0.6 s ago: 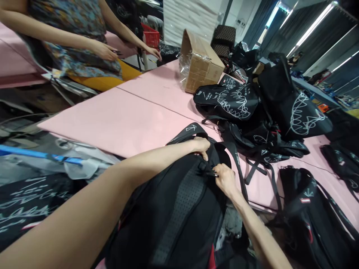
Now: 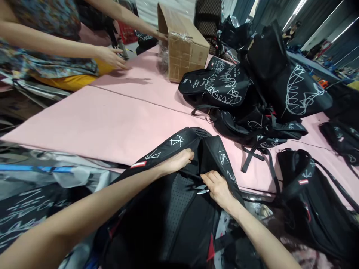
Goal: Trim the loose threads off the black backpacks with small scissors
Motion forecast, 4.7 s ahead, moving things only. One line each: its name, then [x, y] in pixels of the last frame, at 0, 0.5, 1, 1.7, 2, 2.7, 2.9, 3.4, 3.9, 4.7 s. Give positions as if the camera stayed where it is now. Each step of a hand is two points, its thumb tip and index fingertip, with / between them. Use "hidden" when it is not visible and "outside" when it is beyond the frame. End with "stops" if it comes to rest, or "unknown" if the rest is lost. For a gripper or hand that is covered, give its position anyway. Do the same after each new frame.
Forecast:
small thread scissors: [203, 190] [200, 199] [210, 181] [212, 160] [211, 155] [206, 159] [202, 160] [200, 160] [199, 161] [195, 159]
right hand: [211, 182]/[200, 176] [209, 191]/[195, 182] [212, 174]/[202, 169] [208, 160]/[209, 155] [208, 159]/[209, 151] [205, 158]/[204, 158] [202, 159]/[201, 158] [199, 159]/[198, 159] [199, 159]/[199, 161] [194, 160]/[194, 160]

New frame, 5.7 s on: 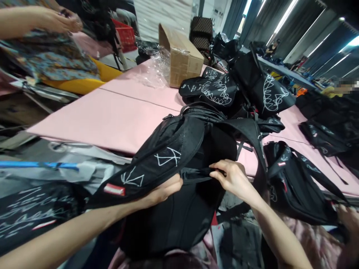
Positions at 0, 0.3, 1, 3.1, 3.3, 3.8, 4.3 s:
black backpack with white doodles: [179, 183] [182, 186] [179, 190] [178, 190] [176, 191] [178, 187] [176, 188]
small thread scissors: [221, 173] [216, 179] [206, 178] hidden hidden [214, 166] [210, 166]
right hand: [212, 172]/[209, 168] [206, 179]/[202, 178] [205, 179]/[202, 178] [199, 168]/[198, 170] [201, 164]/[200, 167] [209, 165]/[208, 163] [207, 167]/[205, 164]

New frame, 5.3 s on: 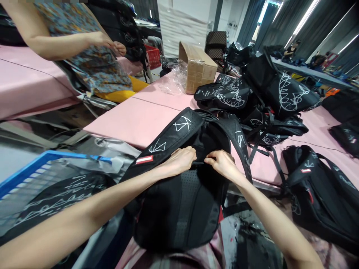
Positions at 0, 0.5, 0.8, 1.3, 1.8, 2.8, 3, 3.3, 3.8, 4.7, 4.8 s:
black backpack with white doodles: [185, 181] [186, 177] [190, 167] [187, 169] [208, 160] [212, 162] [213, 164] [215, 168] [213, 169] [209, 167] [209, 167]
small thread scissors: [213, 159] [215, 156] [221, 158] [220, 210] [239, 216] [259, 210] [257, 210] [254, 211] [250, 211] [245, 212] [231, 200]
left hand: [193, 156]/[193, 161] [194, 151]/[195, 156] [180, 157]/[180, 164] [152, 180]/[150, 181] [184, 177]/[187, 183] unknown
right hand: [206, 159]/[205, 160] [210, 154]/[209, 156] [221, 159]/[220, 154] [211, 209]/[208, 218] [242, 214]/[238, 206] [255, 207]/[252, 212] [220, 219]/[215, 217] [207, 222]/[201, 222] [246, 204]/[247, 204] [240, 204]/[240, 197] [229, 195]/[228, 188]

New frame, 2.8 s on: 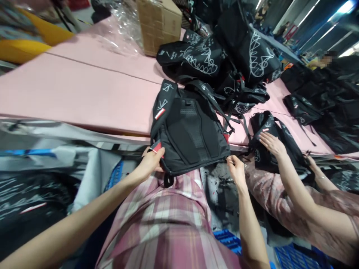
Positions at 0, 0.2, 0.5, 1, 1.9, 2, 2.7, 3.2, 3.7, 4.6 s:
black backpack with white doodles: [190, 131] [191, 132] [193, 135] [192, 137] [187, 136] [187, 137] [185, 137] stops
small thread scissors: [232, 161] [230, 162] [228, 163] [225, 165] [222, 165] [210, 159] [168, 130] [172, 131] [174, 129] [167, 129]
right hand: [229, 160]/[227, 164] [201, 174]/[197, 174] [190, 178]/[185, 180] [222, 160]/[223, 161] [217, 160]/[218, 155] [208, 155]/[206, 150] [169, 130]/[170, 133] [175, 130]/[176, 130] [176, 131]/[176, 131] [170, 130]/[170, 133]

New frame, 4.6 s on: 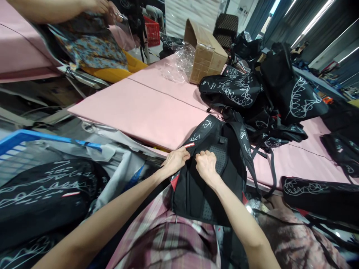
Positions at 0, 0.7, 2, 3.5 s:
left hand: [189, 156]/[190, 158] [189, 156]/[190, 158] [187, 153]/[188, 154] [203, 193]/[205, 191]
right hand: [199, 158]/[198, 161] [198, 159]/[199, 161] [197, 155]/[198, 157] [238, 198]/[237, 195]

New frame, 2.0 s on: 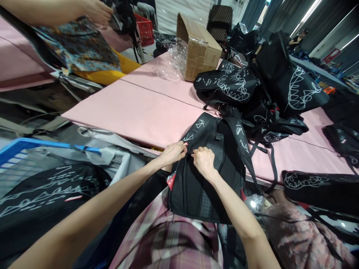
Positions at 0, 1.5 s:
left hand: [184, 152]/[184, 153] [200, 192]/[202, 190]
right hand: [193, 154]/[195, 155] [236, 195]/[235, 192]

